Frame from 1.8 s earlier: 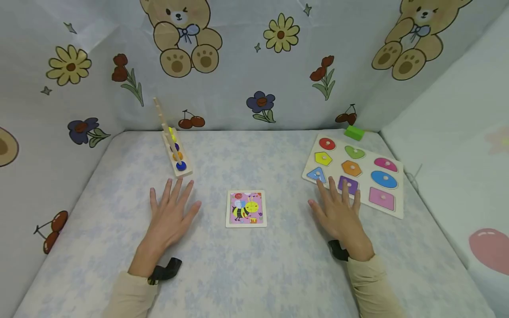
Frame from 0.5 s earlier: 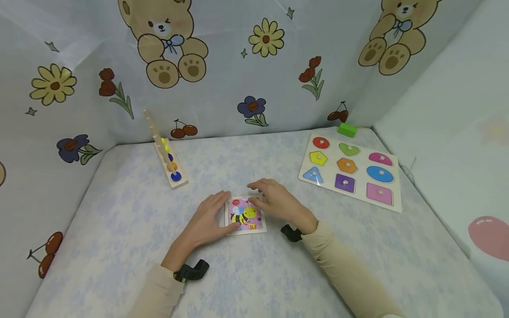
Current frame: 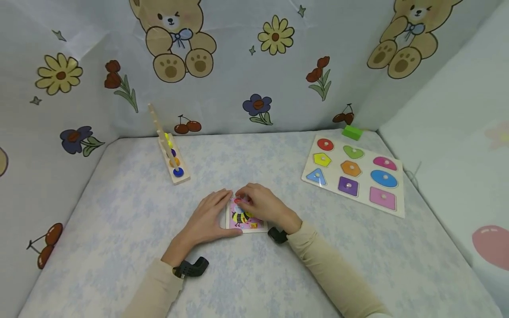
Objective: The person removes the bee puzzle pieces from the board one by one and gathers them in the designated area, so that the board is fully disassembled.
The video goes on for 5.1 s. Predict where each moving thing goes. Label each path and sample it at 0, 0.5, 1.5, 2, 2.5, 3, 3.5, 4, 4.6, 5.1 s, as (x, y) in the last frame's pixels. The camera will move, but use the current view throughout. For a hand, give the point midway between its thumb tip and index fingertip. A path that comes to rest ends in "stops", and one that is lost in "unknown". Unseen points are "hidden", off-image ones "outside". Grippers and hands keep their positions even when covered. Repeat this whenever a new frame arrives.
pink corner jigsaw piece with red logo: (237, 202) (237, 203) (237, 202) (236, 203) (237, 203) (237, 203) (237, 202) (238, 200) (238, 201) (247, 195)

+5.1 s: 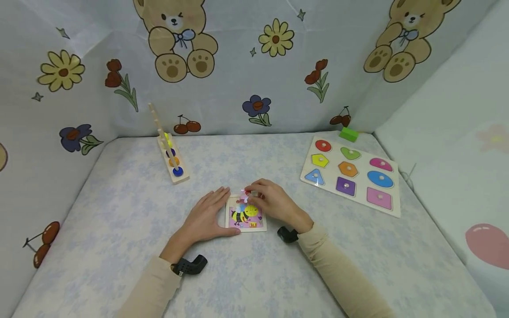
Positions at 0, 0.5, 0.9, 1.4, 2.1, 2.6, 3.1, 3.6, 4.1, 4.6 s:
pink corner jigsaw piece with red logo: (247, 194) (264, 193) (273, 191) stops
right hand: (249, 197) (267, 196) (276, 194) (278, 196) (279, 197) (278, 195) (273, 192) (260, 195) (245, 200) (243, 204)

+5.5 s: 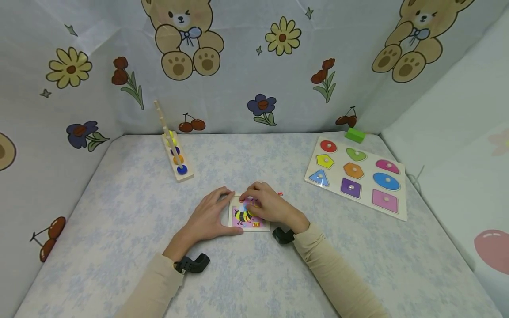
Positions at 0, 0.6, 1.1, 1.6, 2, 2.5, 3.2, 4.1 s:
pink edge jigsaw piece with heart: (248, 202) (248, 201) (248, 200) (250, 200) (252, 204) (256, 205) (266, 200) (287, 194)
right hand: (246, 205) (247, 205) (247, 203) (250, 203) (254, 205) (255, 209) (269, 204) (291, 196)

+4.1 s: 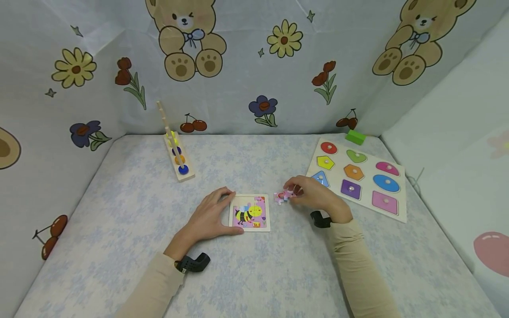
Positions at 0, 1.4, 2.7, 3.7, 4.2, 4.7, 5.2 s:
right hand: (291, 196) (297, 201) (271, 198) (261, 207) (261, 207) (264, 204) (270, 199)

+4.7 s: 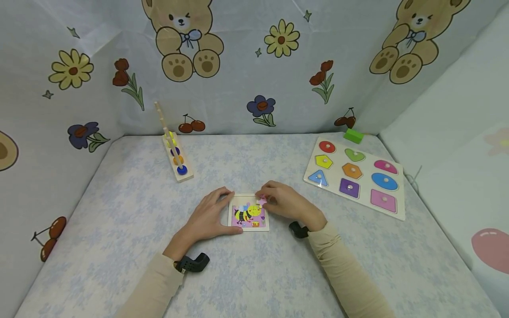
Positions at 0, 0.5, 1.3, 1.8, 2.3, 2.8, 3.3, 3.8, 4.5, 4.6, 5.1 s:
pink corner jigsaw piece with yellow tab: (261, 201) (267, 198) (279, 195) (288, 194) (296, 192) (302, 193) (305, 197) (307, 199) stops
right hand: (262, 203) (269, 199) (281, 195) (290, 195) (299, 192) (305, 193) (308, 197) (310, 200) (307, 194) (303, 192) (283, 192)

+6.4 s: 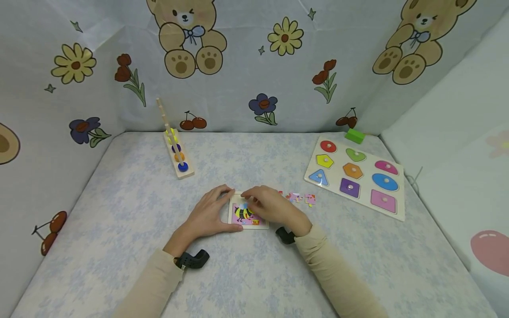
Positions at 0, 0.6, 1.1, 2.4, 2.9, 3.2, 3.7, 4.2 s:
jigsaw piece with bee tail and wing: (239, 209) (240, 209) (240, 209) (242, 208) (244, 207) (253, 209) (271, 209) (279, 210)
right hand: (248, 202) (242, 209) (241, 209) (242, 209) (248, 209) (255, 212) (274, 212) (282, 213)

